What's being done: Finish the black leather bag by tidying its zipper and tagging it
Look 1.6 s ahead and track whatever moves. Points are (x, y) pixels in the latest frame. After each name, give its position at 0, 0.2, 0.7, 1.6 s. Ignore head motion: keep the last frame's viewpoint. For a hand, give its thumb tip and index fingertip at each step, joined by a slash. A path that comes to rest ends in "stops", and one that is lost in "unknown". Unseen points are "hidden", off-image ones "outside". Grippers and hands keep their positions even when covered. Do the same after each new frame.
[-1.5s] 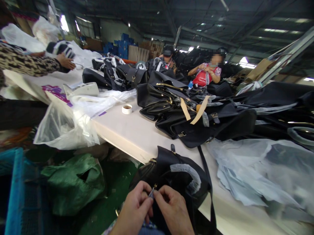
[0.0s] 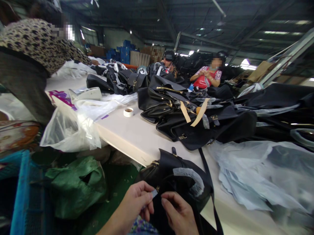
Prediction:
small translucent white wrapping strip: (154, 194) (154, 195) (152, 208) (150, 209)
left hand: (155, 194)/(154, 194) (158, 195)/(156, 198) (151, 197)/(149, 193) (154, 193)/(152, 202)
right hand: (159, 197)/(160, 201) (159, 193)/(156, 208) (157, 193)/(155, 203) (150, 199)/(151, 206)

